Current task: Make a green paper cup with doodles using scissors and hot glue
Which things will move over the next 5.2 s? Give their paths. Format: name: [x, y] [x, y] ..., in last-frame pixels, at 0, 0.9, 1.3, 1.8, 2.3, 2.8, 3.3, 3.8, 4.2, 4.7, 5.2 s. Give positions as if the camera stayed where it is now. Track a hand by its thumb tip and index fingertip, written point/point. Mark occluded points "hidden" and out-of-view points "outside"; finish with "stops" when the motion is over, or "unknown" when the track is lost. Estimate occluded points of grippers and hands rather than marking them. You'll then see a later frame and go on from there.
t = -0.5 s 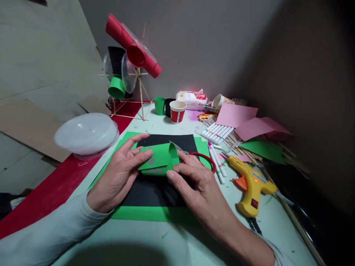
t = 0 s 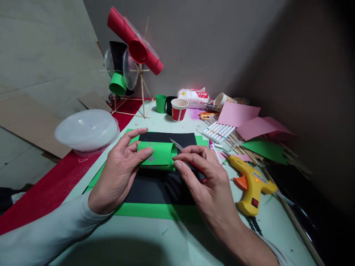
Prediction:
green paper tube with pink doodles: [157, 156] [162, 161] [167, 157] [168, 154] [171, 153] [165, 151] [168, 156] [165, 159] [166, 160] [160, 162] [151, 141]
left hand: [156, 146]/[147, 129] [163, 152]/[151, 130] [156, 143]/[154, 148] [146, 136]/[152, 147] [157, 151]/[159, 157] [154, 159]/[161, 161] [166, 158]/[162, 158] [170, 164]/[161, 164] [171, 166]/[158, 163] [166, 161]/[163, 164] [152, 141]/[147, 140]
right hand: [176, 161]/[172, 162] [171, 166]/[177, 185] [177, 159]/[186, 178] [178, 155]/[187, 174] [180, 155]/[188, 175] [178, 156]/[183, 179] [180, 158]/[189, 177] [178, 164]/[188, 182] [178, 164]/[181, 181] [172, 167]/[175, 182] [188, 150]/[178, 160]

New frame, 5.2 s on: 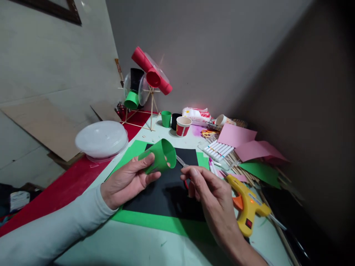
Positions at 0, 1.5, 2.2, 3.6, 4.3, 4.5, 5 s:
green paper tube with pink doodles: [159, 157] [184, 115] [197, 124] [198, 133] [197, 130] [195, 130] [204, 143]
left hand: [160, 156]/[156, 156] [187, 113]/[184, 112] [188, 124]/[191, 119] [191, 131]/[200, 126] [193, 128]/[193, 125] [194, 128]/[195, 124] [209, 137]/[207, 138]
right hand: [190, 168]/[181, 175] [209, 146]/[212, 119] [217, 139]/[222, 135] [221, 138]/[226, 145] [218, 139]/[218, 146] [208, 143]/[214, 145] [230, 132]/[213, 125]

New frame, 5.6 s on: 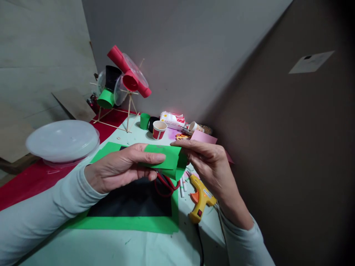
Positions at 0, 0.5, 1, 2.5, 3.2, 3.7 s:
green paper tube with pink doodles: [165, 160] [165, 158] [164, 155] [159, 143] [155, 137] [128, 139]
left hand: [169, 158]/[170, 157] [168, 158]/[168, 152] [165, 155]/[168, 148] [164, 145]/[153, 141] [153, 134]/[147, 132] [122, 140]/[113, 136]
right hand: [183, 150]/[171, 145] [183, 149]/[170, 144] [184, 148]/[170, 143] [166, 151]/[165, 160] [202, 144]/[197, 140] [201, 200]/[206, 201]

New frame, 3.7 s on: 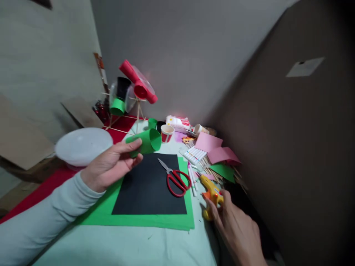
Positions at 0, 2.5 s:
green paper tube with pink doodles: [145, 142] [141, 159]
yellow hot glue gun: [212, 193] [196, 186]
left hand: [139, 143]/[133, 140] [148, 161]/[143, 163]
right hand: [212, 196]/[216, 197] [185, 198]/[186, 185]

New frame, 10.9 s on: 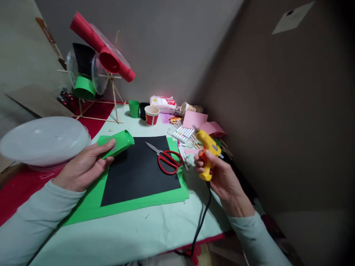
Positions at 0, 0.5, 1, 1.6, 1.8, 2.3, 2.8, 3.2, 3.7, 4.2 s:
green paper tube with pink doodles: [116, 143] [120, 146] [125, 148] [131, 154] [133, 157] [136, 160] stops
yellow hot glue gun: [209, 150] [191, 163] [186, 162] [184, 157] stops
right hand: [205, 150]/[202, 154] [185, 164]/[187, 177] [186, 163]/[195, 179] [160, 167]/[160, 160] [148, 166]/[147, 155] [152, 163]/[153, 169] [154, 164]/[154, 171] stops

